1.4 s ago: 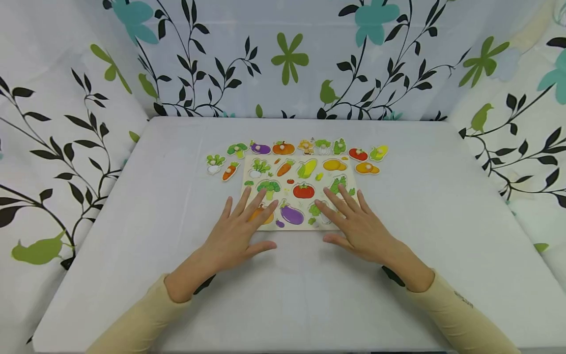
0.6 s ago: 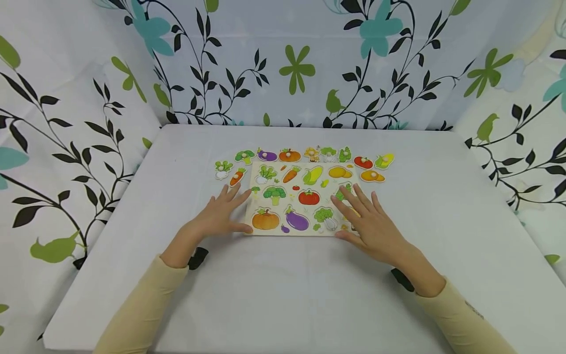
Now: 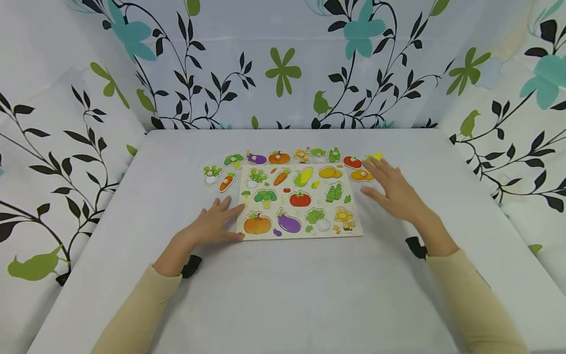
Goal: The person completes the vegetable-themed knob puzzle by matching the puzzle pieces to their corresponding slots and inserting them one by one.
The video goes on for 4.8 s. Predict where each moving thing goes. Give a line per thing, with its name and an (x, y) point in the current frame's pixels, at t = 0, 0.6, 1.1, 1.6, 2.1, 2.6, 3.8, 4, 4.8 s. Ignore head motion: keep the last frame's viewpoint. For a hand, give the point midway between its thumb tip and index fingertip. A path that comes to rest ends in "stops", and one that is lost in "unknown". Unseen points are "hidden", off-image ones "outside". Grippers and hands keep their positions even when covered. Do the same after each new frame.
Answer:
potato puzzle piece: (362, 176) (360, 176) (359, 175) (334, 171) (328, 172) stops
corn puzzle piece: (376, 158) (376, 158) (376, 158) (376, 158) (376, 158) (376, 158) (369, 156) (351, 157) (301, 178)
right hand: (356, 178) (357, 174) (358, 173) (334, 169) (325, 172) (336, 162) (364, 156) (347, 156) (298, 177)

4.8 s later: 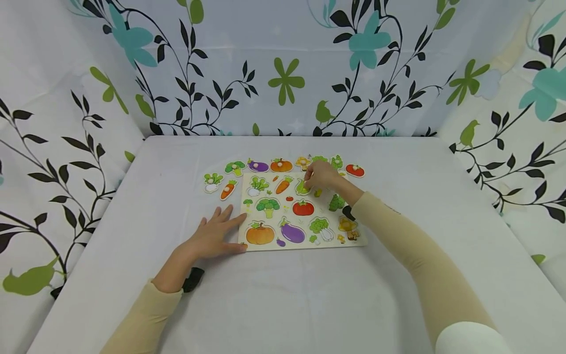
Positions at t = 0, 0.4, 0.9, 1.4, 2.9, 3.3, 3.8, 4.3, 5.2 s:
tomato puzzle piece: (355, 170) (355, 170) (355, 171) (349, 163) (302, 209) stops
green pea pod puzzle piece: (337, 162) (337, 162) (337, 162) (337, 162) hidden (335, 165) (339, 164) (336, 192) (335, 203)
right hand: (301, 185) (312, 174) (350, 169) (342, 164) (314, 175) (332, 163) (335, 162) (334, 190) (331, 201)

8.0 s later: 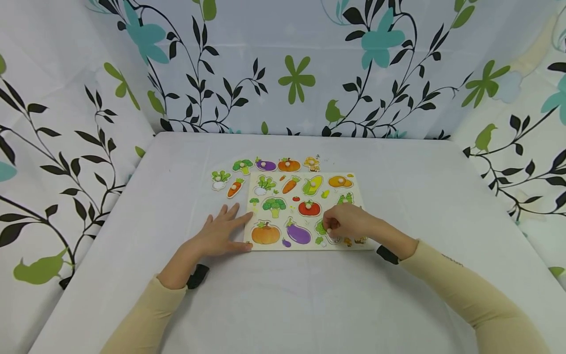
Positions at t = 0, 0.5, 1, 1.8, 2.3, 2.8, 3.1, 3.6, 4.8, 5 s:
mushroom puzzle piece: (312, 163) (312, 163) (312, 164) (329, 173) (356, 228) stops
right hand: (324, 233) (317, 185) (310, 164) (322, 174) (347, 226) (349, 229) (348, 231) (343, 219) (359, 212) (357, 216)

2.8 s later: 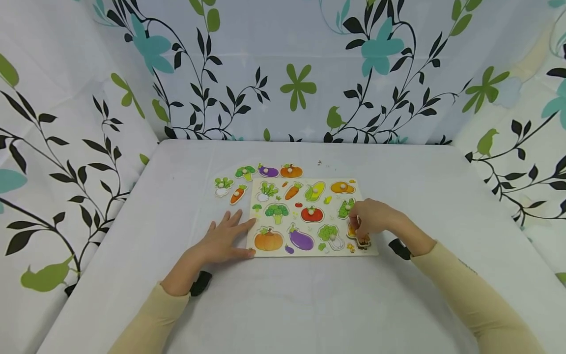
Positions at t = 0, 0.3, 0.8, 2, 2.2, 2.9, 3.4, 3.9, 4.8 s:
white radish puzzle piece: (223, 187) (223, 187) (223, 187) (223, 187) (223, 187) (224, 186) (222, 183) (265, 185) (268, 192)
right hand: (352, 234) (351, 236) (345, 224) (361, 217) stops

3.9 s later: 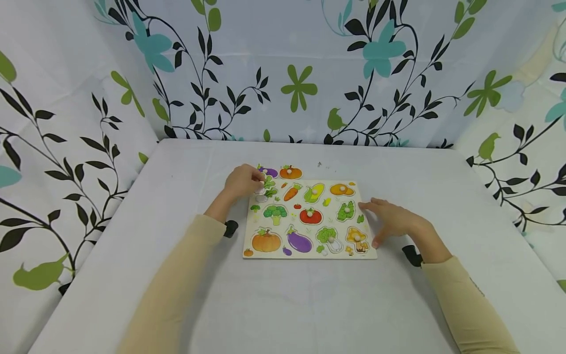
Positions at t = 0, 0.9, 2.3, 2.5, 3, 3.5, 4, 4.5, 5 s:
carrot puzzle piece: hidden hidden (244, 185) (266, 183) (292, 194) stops
broccoli puzzle piece: (245, 173) (245, 173) (245, 173) (245, 173) (245, 173) (245, 173) (246, 175) (246, 175) (263, 194)
left hand: (258, 183) (261, 191) (240, 185) (262, 184) (287, 193) (287, 195) (245, 169) (240, 175) (258, 192)

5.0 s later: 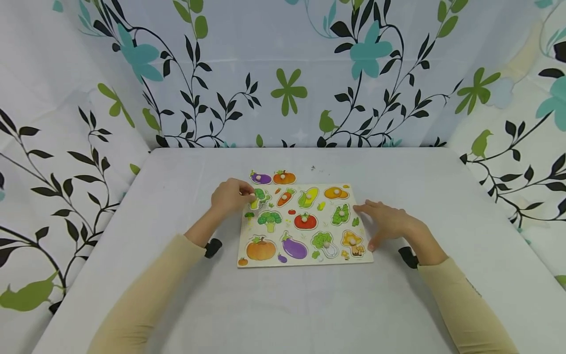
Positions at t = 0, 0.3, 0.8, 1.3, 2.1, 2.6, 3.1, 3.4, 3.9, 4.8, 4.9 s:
broccoli puzzle piece: (256, 198) (270, 216) stops
eggplant puzzle piece: (261, 178) (261, 178) (261, 178) (261, 178) (263, 177) (283, 222) (293, 246) stops
left hand: (250, 196) (265, 214) (266, 221) (254, 175) (254, 177) (275, 219) (286, 243) (289, 246) (288, 216) (277, 177) (276, 178)

